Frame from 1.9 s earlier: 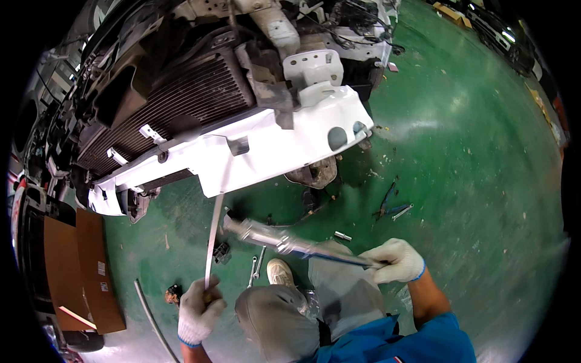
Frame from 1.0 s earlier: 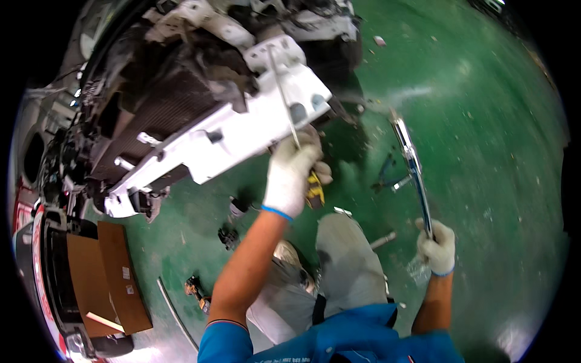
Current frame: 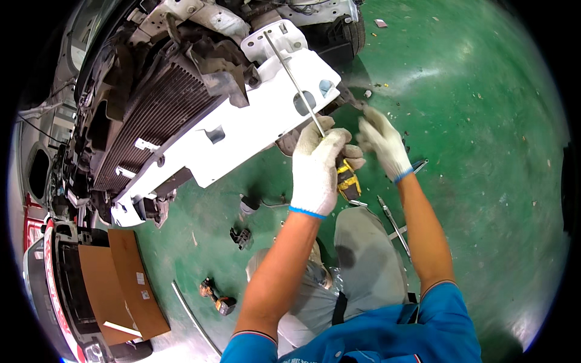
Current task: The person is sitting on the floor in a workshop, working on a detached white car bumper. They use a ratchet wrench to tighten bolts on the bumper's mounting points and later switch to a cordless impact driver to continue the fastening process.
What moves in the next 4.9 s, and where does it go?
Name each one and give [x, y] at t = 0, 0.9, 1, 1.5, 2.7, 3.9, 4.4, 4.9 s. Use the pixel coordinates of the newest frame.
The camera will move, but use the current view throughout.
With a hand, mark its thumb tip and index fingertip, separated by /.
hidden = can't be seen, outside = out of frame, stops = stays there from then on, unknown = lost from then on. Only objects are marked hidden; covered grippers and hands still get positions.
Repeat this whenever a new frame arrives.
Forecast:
long screwdriver with yellow and black handle: [314, 118] [330, 109] [332, 106] [352, 83] [280, 111] [286, 112] [293, 99] [297, 101]
long chrome socket extension bar: [394, 226] hidden hidden hidden hidden [396, 229] [403, 210] [383, 153]
left hand: [341, 132]/[338, 123] [355, 118]/[355, 111] [359, 111]/[358, 107] [383, 88]/[365, 80] [281, 119]/[300, 109] [270, 115]/[302, 103] [293, 115]/[310, 105] [305, 107]/[319, 100]
right hand: [366, 126]/[368, 114] [333, 80]/[333, 70] [339, 86]/[338, 73] [350, 88]/[350, 77] [330, 82]/[331, 73] [404, 255]/[405, 249] [406, 246]/[404, 241] [396, 215]/[392, 210]

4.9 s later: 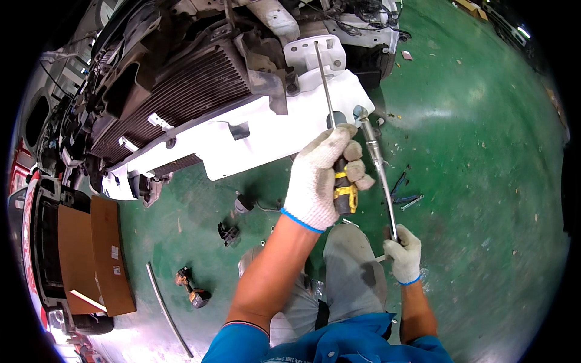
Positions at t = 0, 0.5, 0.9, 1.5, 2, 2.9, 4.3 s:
long screwdriver with yellow and black handle: [333, 124] [336, 123] [336, 122] [339, 108] [345, 104] [344, 106] [340, 117]
long chrome socket extension bar: [383, 181] [330, 120] [327, 107] [325, 97] [326, 94] [325, 97] [323, 103]
left hand: [340, 132]/[352, 128] [343, 125]/[356, 122] [343, 119]/[360, 118] [347, 104]/[362, 107] [354, 99]/[368, 101] [355, 96]/[370, 107] [380, 186]/[378, 157]
right hand: [388, 242]/[385, 237] [353, 200]/[349, 197] [354, 156]/[344, 152] [372, 136]/[354, 124] [378, 132]/[360, 119] [360, 133]/[346, 119] [364, 172]/[361, 156]

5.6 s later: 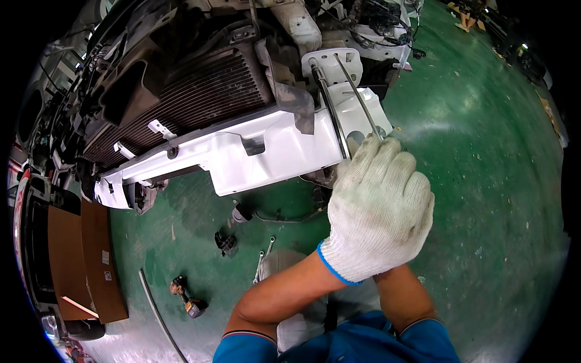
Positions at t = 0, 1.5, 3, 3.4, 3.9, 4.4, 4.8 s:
long screwdriver with yellow and black handle: [374, 128] [353, 150] [380, 162] stops
long chrome socket extension bar: [334, 118] [309, 142] [334, 164] [332, 160] [330, 151] stops
left hand: [424, 201]/[417, 185] [402, 222]/[399, 225] [418, 237]/[418, 235] [431, 242]/[430, 243] [439, 253]/[434, 237] [430, 249]/[430, 243] [433, 240]/[433, 237]
right hand: [381, 181]/[377, 164] [332, 192]/[330, 183] [331, 230]/[335, 223] [335, 224]/[337, 218] [345, 197]/[346, 204] [340, 203]/[342, 206] [340, 200]/[350, 195]

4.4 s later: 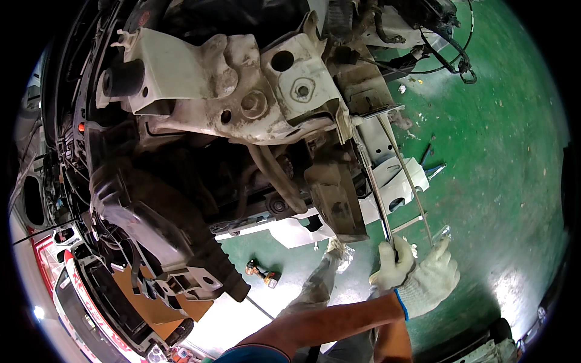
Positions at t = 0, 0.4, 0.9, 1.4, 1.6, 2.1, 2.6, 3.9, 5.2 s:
long screwdriver with yellow and black handle: [415, 193] [418, 195] [419, 197] [424, 202] [421, 199] [416, 201] [408, 204] [377, 211] [373, 240]
long chrome socket extension bar: [376, 191] [379, 192] [379, 194] [386, 195] [379, 195] [372, 190] [371, 184] [366, 188] [379, 206]
left hand: [438, 285]/[440, 279] [441, 283]/[442, 278] [442, 283]/[442, 279] [438, 282]/[440, 278] [439, 284]/[442, 280] [440, 282]/[440, 279] [426, 292]/[428, 288] [386, 305]/[398, 295] [378, 310]/[393, 299]
right hand: [386, 247]/[387, 242] [387, 247]/[393, 238] [386, 247]/[391, 241] [387, 246]/[391, 238] [389, 247]/[382, 247] [382, 243]/[383, 232] [381, 243]/[390, 228] [372, 251]/[372, 242] [381, 252]/[367, 245]

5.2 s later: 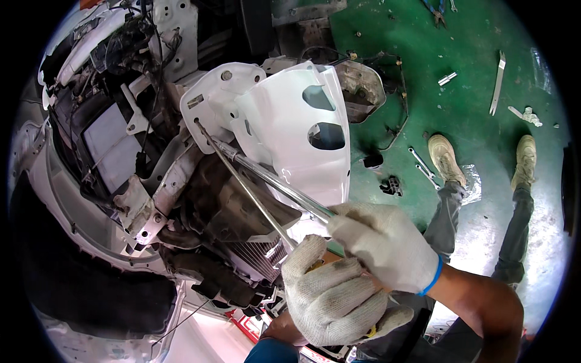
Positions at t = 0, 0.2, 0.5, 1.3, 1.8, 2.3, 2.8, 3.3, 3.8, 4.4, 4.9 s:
long screwdriver with yellow and black handle: [281, 233] [275, 238] [277, 231] [293, 217] [278, 222] [279, 230] [276, 198] [219, 215] [259, 185] [258, 192] [261, 183]
long chrome socket extension bar: [277, 184] [271, 187] [272, 184] [284, 186] [286, 189] [292, 198] [252, 181] [248, 174] [239, 179] [262, 167] [276, 152]
left hand: [399, 311]/[387, 302] [391, 311]/[378, 303] [385, 309]/[381, 301] [395, 300]/[380, 295] [395, 293]/[371, 294] [397, 293]/[376, 297] [391, 311]/[379, 299] [392, 291]/[393, 261] [407, 313]/[406, 290] [397, 315]/[395, 299] [399, 324]/[394, 312]
right hand: [336, 229]/[334, 221] [346, 244]/[327, 198] [350, 240]/[334, 196] [342, 233]/[339, 223] [348, 236]/[349, 212] [338, 230]/[337, 213] [344, 228]/[341, 207] [337, 212]/[340, 200] [327, 208]/[338, 205] [351, 202]/[363, 194] [375, 188]/[384, 184]

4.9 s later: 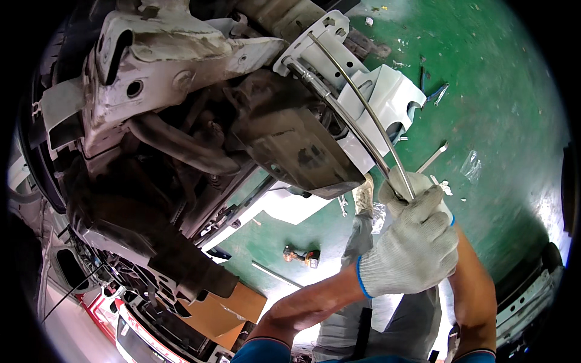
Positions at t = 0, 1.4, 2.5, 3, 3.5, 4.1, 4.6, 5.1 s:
long screwdriver with yellow and black handle: [383, 132] [419, 146] [431, 165] stops
long chrome socket extension bar: [343, 114] [385, 167] [385, 167] [385, 167] [385, 167] [385, 167] [387, 172] [390, 171]
orange and black cordless impact driver: [301, 256] [301, 256] [307, 249] [355, 206] [389, 184] [437, 168] [418, 139] [441, 154]
left hand: [435, 268]/[439, 254] [361, 285]/[354, 282] [308, 244]/[306, 241] [362, 227]/[365, 213] [357, 217]/[351, 208] [372, 202]/[372, 167] [395, 183]/[399, 157] [401, 181]/[411, 159]
right hand: [398, 181]/[393, 182] [469, 158]/[444, 146] [361, 189]/[364, 179] [350, 220]/[346, 214] [390, 207]/[388, 187] [429, 208]/[426, 194] [405, 191]/[400, 192] [410, 199]/[414, 192]

